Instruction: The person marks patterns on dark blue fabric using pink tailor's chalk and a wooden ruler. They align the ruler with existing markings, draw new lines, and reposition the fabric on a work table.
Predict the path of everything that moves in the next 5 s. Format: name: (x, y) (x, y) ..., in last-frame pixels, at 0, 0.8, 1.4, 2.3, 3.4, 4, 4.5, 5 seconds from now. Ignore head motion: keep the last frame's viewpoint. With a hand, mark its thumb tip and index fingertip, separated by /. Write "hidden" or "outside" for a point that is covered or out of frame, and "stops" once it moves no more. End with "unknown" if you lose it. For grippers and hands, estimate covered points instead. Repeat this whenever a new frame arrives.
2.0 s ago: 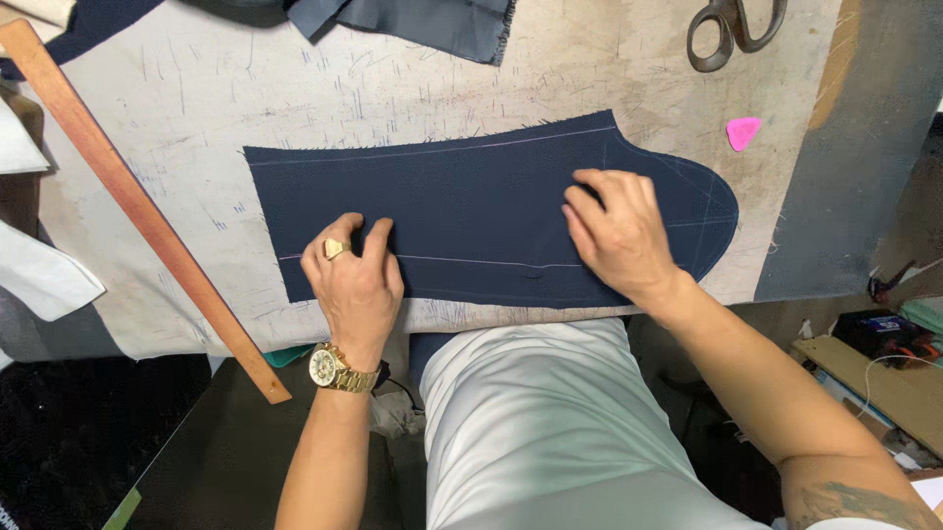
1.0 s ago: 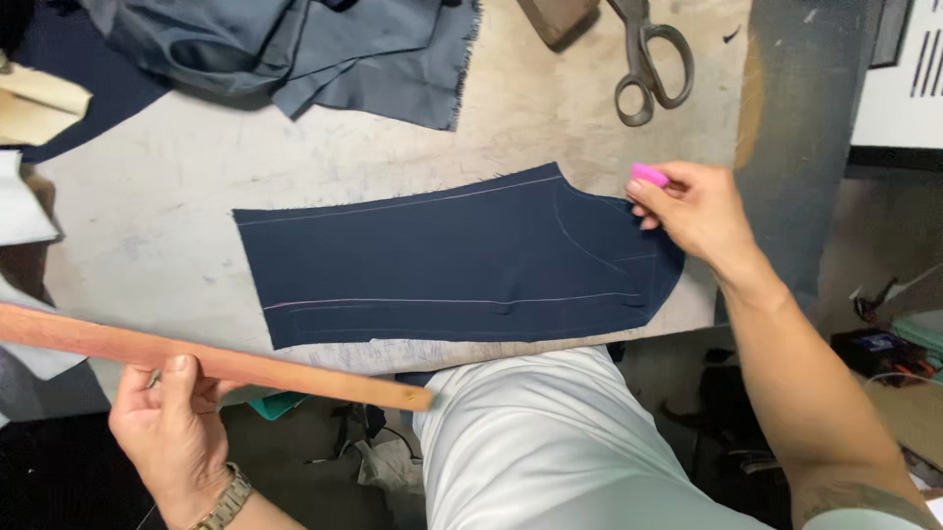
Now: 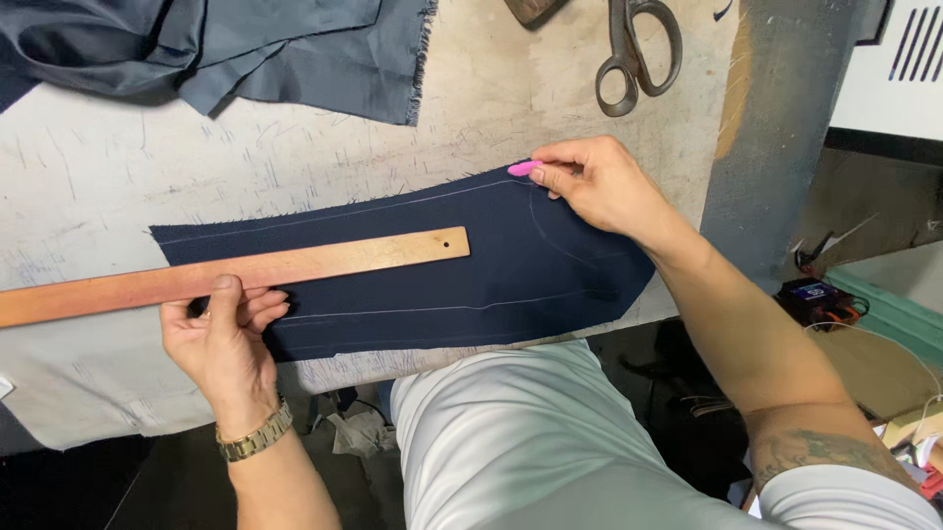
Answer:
long wooden ruler: (177, 283) (184, 278) (198, 257) (205, 257) (201, 258) (193, 259) stops
pink tailor's chalk: (525, 168) (474, 187) (434, 181) (424, 183) (403, 192) (373, 198) (349, 206) (327, 211)
left hand: (231, 276)/(210, 279) (228, 271)/(208, 284) (227, 249)/(212, 267) stops
right hand: (530, 172)/(520, 171) (486, 189)/(483, 187) (444, 184)/(442, 181) (435, 183)/(435, 183) (413, 193)/(414, 192) (389, 193)/(381, 193) (366, 202)/(360, 199) (348, 213)/(342, 200)

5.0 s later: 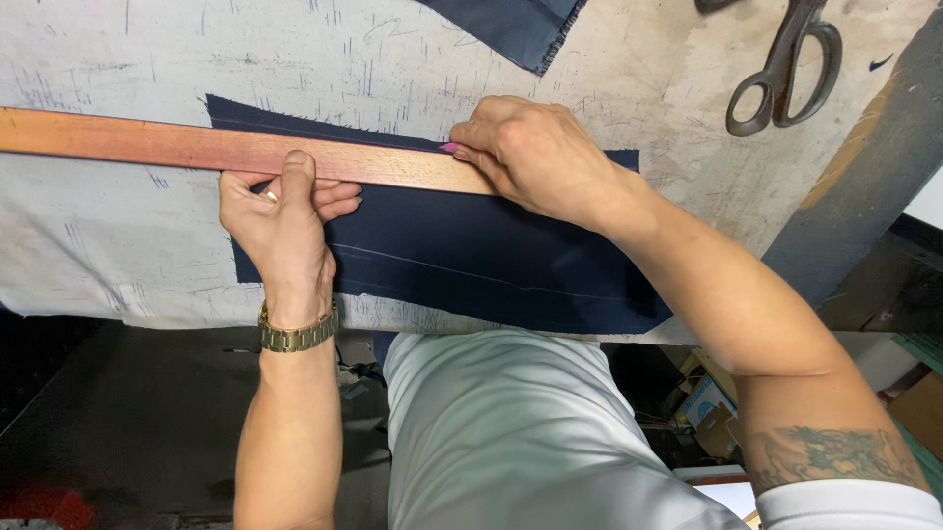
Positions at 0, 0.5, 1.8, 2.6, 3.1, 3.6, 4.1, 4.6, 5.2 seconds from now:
long wooden ruler: (268, 153) (265, 151) (211, 170) outside stops
pink tailor's chalk: (451, 147) (446, 146) (409, 120) (541, 275) (484, 273) (506, 274) (496, 273) (447, 261) (440, 239)
left hand: (299, 156)/(273, 172) (297, 152)/(276, 167) (254, 176)/(225, 190) (251, 221)/(264, 212) (249, 192)/(266, 182) (289, 215)/(308, 211) (289, 213)/(315, 212) (296, 215)/(315, 212) (270, 203)/(289, 194)
right hand: (457, 154)/(448, 137) (449, 151)/(463, 145) (415, 126)/(410, 121) (535, 274)/(538, 274) (476, 274)/(481, 274) (500, 277)/(503, 278) (489, 275)/(493, 276) (439, 263)/(445, 260) (434, 240)/(440, 239)

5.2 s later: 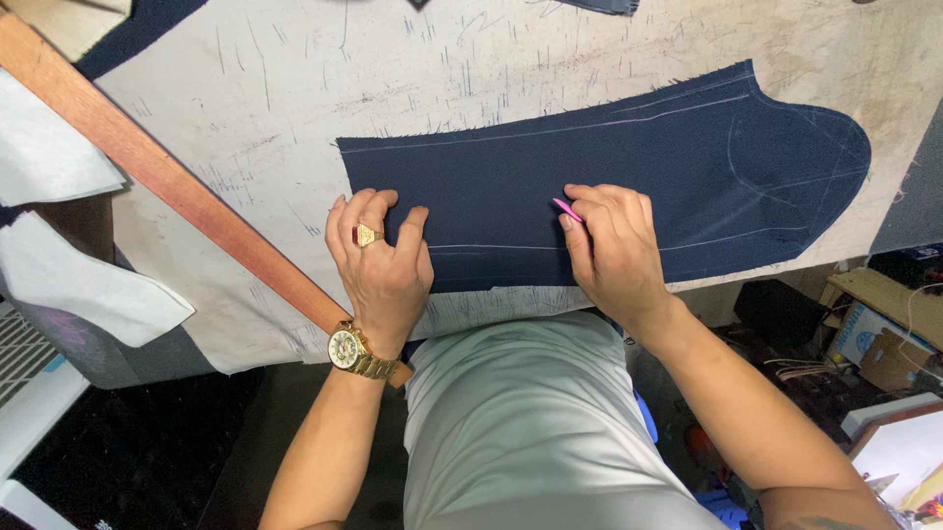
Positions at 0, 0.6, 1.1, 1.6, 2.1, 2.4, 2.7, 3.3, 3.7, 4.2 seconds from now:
long wooden ruler: (186, 196) (186, 196) (212, 217) (273, 271) (372, 193) (374, 191) (375, 192) (365, 174) (361, 174) (356, 175)
pink tailor's chalk: (567, 211) (581, 192) (624, 147) (572, 116) (549, 111) (538, 130) (525, 144) (514, 119) (513, 119) (510, 126)
left hand: (406, 223)/(421, 210) (419, 228)/(433, 211) (285, 246)/(239, 241) (291, 270)/(279, 267) (377, 190)/(359, 206) (377, 187)/(359, 203) (378, 187)/(362, 203) (366, 169)/(354, 188) stops
right hand: (562, 213)/(567, 211) (576, 197)/(582, 196) (624, 158)/(626, 148) (578, 123)/(577, 122) (555, 112)/(541, 108) (541, 131)/(528, 132) (540, 149)/(525, 149) (515, 121)/(507, 121) (513, 125)/(507, 121) (512, 130)/(510, 129)

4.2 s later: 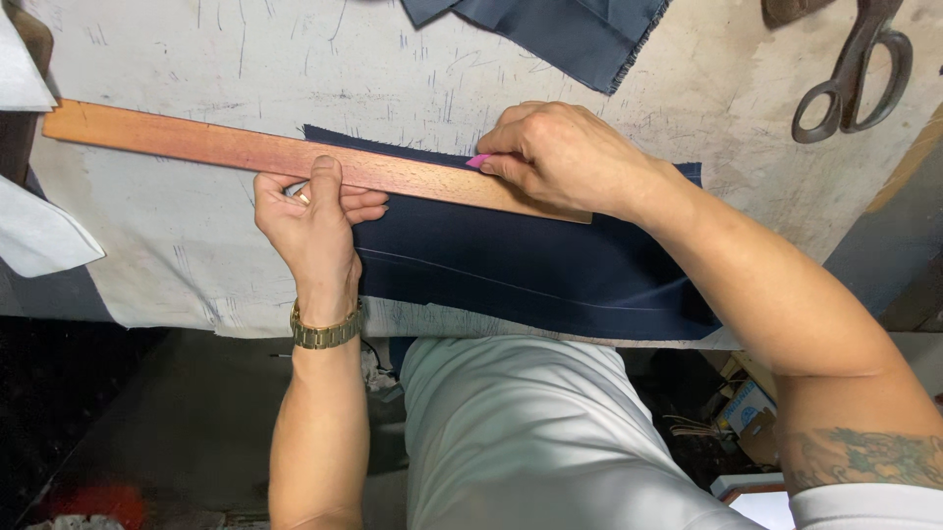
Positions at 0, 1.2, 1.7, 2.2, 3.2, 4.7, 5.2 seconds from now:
long wooden ruler: (318, 162) (301, 161) (297, 162) (298, 158) (306, 213) (194, 203) (194, 203)
pink tailor's chalk: (479, 160) (422, 164) (420, 165) (407, 163) (366, 115) (848, 266) (848, 266)
dark blue fabric sleeve piece: (504, 244) (504, 244) (504, 244) (504, 244) (504, 244) (514, 252) (517, 260)
left hand: (323, 159)/(308, 175) (316, 158)/(304, 170) (314, 162)/(301, 168) (313, 160)/(300, 167) (309, 208)/(296, 224) (292, 283)/(288, 296) (369, 288)/(343, 256)
right hand: (479, 165)/(479, 162) (434, 165)/(425, 157) (436, 167)/(427, 157) (423, 162)/(412, 154) (374, 111)/(381, 106) (716, 281)/(739, 274) (671, 323)/(688, 297)

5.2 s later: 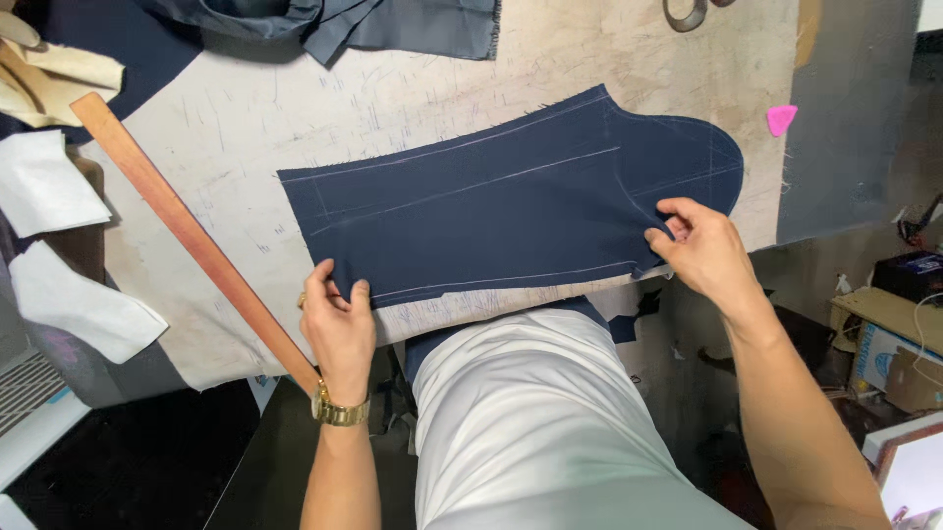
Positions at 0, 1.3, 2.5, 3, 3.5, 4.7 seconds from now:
long wooden ruler: (202, 246) (444, 294) (369, 215) (380, 276) (457, 218) (453, 158)
pink tailor's chalk: (781, 119) (795, 143) (783, 118) (728, 153) (653, 136) (612, 69)
dark blue fabric sleeve piece: (486, 233) (553, 248) stops
left hand: (360, 289)/(330, 266) (493, 368)/(470, 357) (502, 365)/(479, 337) (411, 267)/(398, 264) (477, 220)/(448, 225) (455, 157)/(448, 179)
right hand: (649, 239)/(656, 211) (767, 140)/(772, 132) (767, 142)/(787, 114) (714, 165)/(718, 146) (636, 141)/(636, 138) (617, 77)/(613, 78)

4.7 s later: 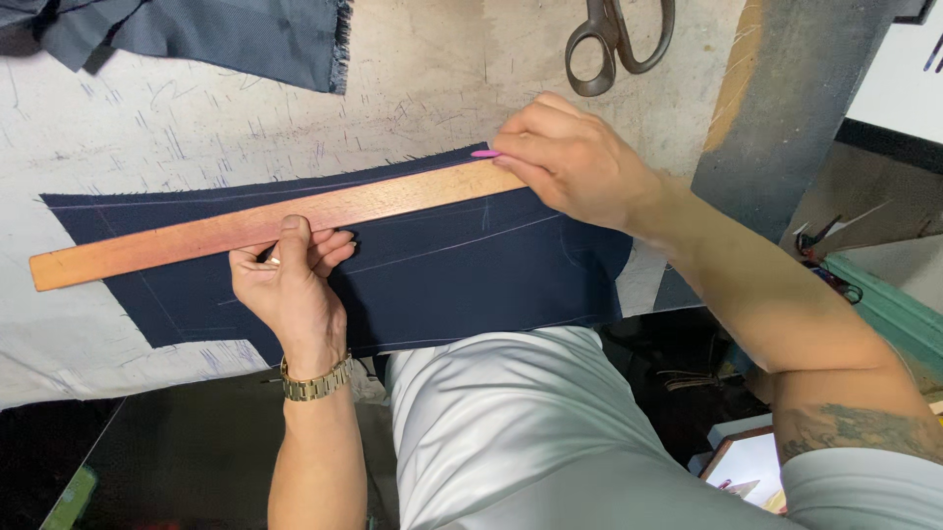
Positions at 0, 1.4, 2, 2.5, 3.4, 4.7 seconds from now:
long wooden ruler: (287, 219) (280, 222) (282, 222) (276, 222) (261, 224) (232, 228)
pink tailor's chalk: (486, 153) (488, 145) (446, 169) (487, 160) (451, 165) (401, 178)
left hand: (293, 214)/(287, 236) (296, 216)/(282, 235) (299, 215)/(281, 236) (297, 213)/(279, 236) (290, 214)/(274, 233) (277, 217)/(262, 235)
right hand: (494, 161)/(492, 158) (498, 153)/(495, 144) (454, 171)/(450, 167) (498, 165)/(491, 159) (461, 171)/(454, 160) (412, 181)/(407, 173)

